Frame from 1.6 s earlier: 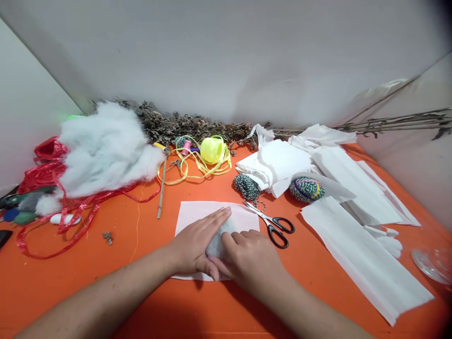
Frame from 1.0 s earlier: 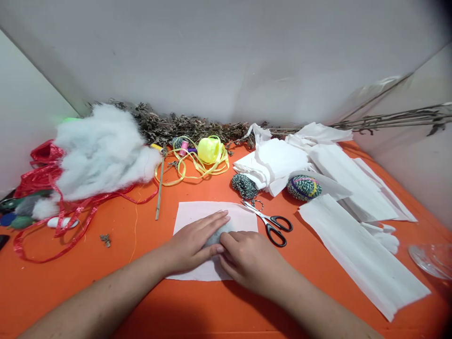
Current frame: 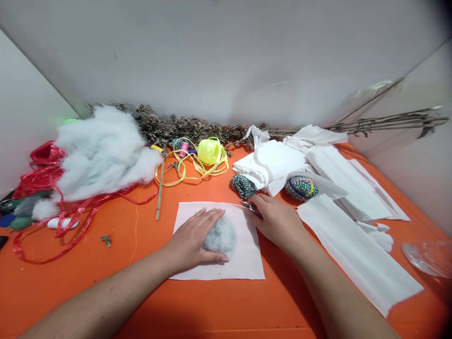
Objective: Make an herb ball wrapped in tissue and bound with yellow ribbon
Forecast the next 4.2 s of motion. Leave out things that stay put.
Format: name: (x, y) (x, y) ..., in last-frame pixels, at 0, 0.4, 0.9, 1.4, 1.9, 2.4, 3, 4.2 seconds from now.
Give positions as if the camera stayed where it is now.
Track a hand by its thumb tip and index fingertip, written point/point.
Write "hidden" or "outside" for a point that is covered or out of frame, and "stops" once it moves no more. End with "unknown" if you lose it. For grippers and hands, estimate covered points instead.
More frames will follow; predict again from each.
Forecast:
white cotton ball stuffed with herbs: (220, 236) (219, 236) (220, 236) (216, 236) (219, 239) (212, 234) (212, 244) (216, 231)
black-handled scissors: (263, 217) (272, 225) (287, 227) stops
left hand: (227, 264)/(225, 212) (228, 262)/(225, 213) (227, 268)/(220, 204) (218, 269)/(213, 199) (228, 252)/(220, 209) (222, 250)/(213, 203) (207, 211)/(230, 219) (224, 245)/(217, 208)
right hand: (251, 209)/(251, 207) (270, 215)/(267, 218) (243, 216)/(243, 217) (229, 264)/(226, 204) (223, 279)/(213, 213) (223, 247)/(219, 207) (200, 276)/(216, 214) (235, 214)/(226, 201)

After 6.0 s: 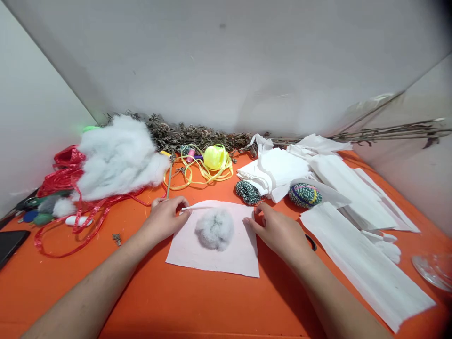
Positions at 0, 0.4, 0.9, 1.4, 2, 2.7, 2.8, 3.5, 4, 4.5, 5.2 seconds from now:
white cotton ball stuffed with herbs: (215, 230) (215, 230) (215, 230) (219, 238) (216, 240) (218, 243) (219, 244) (210, 229) (219, 228) (220, 232) (221, 239)
square white tissue sheet: (215, 236) (216, 237) (217, 239) (219, 239) (217, 239) (219, 246) (218, 247) (224, 242) (225, 236) (214, 237) (212, 235)
left hand: (191, 209)/(188, 212) (197, 210)/(191, 191) (204, 219)/(209, 211) (208, 231)/(216, 225) (198, 206)/(197, 199) (224, 228)/(213, 225) (224, 229)/(214, 221) (207, 217)/(215, 211) (215, 221)/(213, 203) (222, 227)/(217, 208) (220, 229)/(215, 205)
right hand: (249, 220)/(257, 219) (246, 221)/(253, 213) (222, 243)/(209, 230) (223, 248)/(220, 223) (227, 237)/(220, 226) (232, 234)/(225, 211) (232, 235)/(225, 211) (260, 214)/(272, 189) (239, 219)/(227, 206) (229, 247)/(215, 218) (227, 236)/(221, 208)

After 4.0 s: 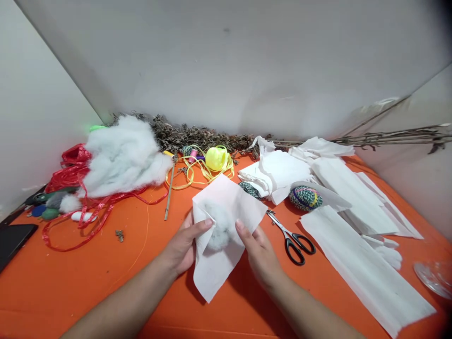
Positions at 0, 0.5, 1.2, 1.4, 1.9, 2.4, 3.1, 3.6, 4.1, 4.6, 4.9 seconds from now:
white cotton ball stuffed with herbs: (218, 227) (219, 231) (220, 238) (220, 225) (218, 220) (216, 216) hidden hidden hidden hidden hidden
square white tissue sheet: (223, 234) (213, 236) (216, 236) (217, 232) (217, 237) (217, 234) (212, 231) (213, 232) (227, 244) (229, 249) (230, 249)
left hand: (215, 220)/(213, 202) (222, 226)/(217, 207) (219, 228)/(216, 205) (219, 223)/(210, 200) (223, 226)/(206, 203) (223, 229)/(223, 216) (226, 232)/(220, 212) (224, 227)/(223, 210) (231, 253)/(220, 207) (235, 262)/(222, 210) (236, 263)/(224, 213)
right hand: (238, 219)/(227, 206) (228, 246)/(214, 217) (226, 236)/(221, 208) (235, 229)/(232, 202) (233, 239)/(222, 222) (237, 240)/(224, 222) (222, 246)/(210, 222) (220, 284)/(226, 214) (241, 216)/(224, 215) (236, 222)/(230, 223) (235, 220)/(234, 223)

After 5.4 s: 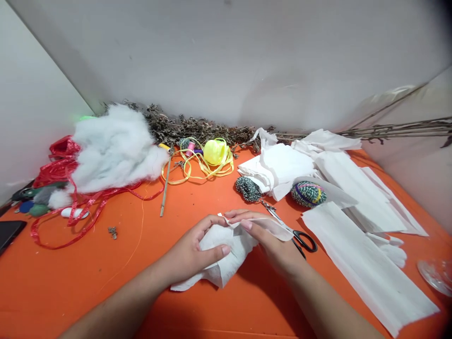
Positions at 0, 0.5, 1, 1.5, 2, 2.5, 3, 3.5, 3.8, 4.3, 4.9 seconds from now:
white cotton ball stuffed with herbs: hidden hidden (213, 252) (213, 239) (209, 240) (211, 239) (212, 224) (204, 235) (202, 236) stops
square white tissue sheet: (225, 249) (221, 253) (220, 239) (213, 243) stops
left hand: (231, 247)/(227, 228) (228, 244)/(227, 213) (223, 231)/(208, 198) (213, 239)/(204, 198) (203, 266)/(202, 225) (220, 248)/(215, 218) (194, 207)/(216, 222) (196, 211)/(212, 215) (199, 214)/(210, 220) (201, 220)/(206, 222) (202, 220)/(209, 222)
right hand: (240, 222)/(230, 224) (237, 230)/(224, 233) (251, 207)/(269, 180) (243, 225)/(236, 212) (221, 234)/(220, 209) (227, 226)/(218, 211) (214, 218)/(215, 201) (211, 218)/(208, 209) (212, 238)/(206, 219) (200, 251)/(198, 241) (195, 257)/(198, 245)

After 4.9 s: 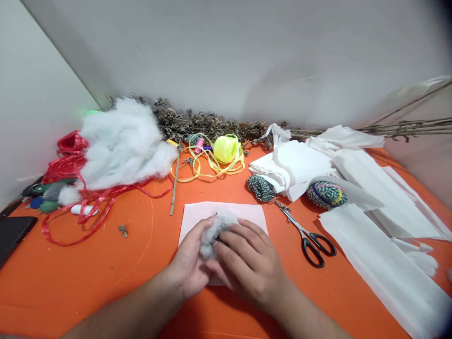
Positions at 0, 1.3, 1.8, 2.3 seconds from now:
right hand: (212, 261)/(214, 248) (217, 254)/(200, 232) (204, 244)/(215, 255) (199, 241)/(201, 228)

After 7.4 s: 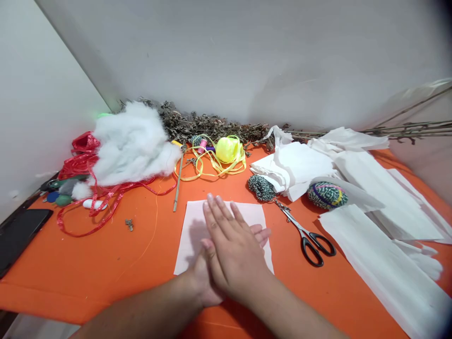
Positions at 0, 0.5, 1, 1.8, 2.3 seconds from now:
white cotton ball stuffed with herbs: hidden hidden hidden (223, 244) (228, 235)

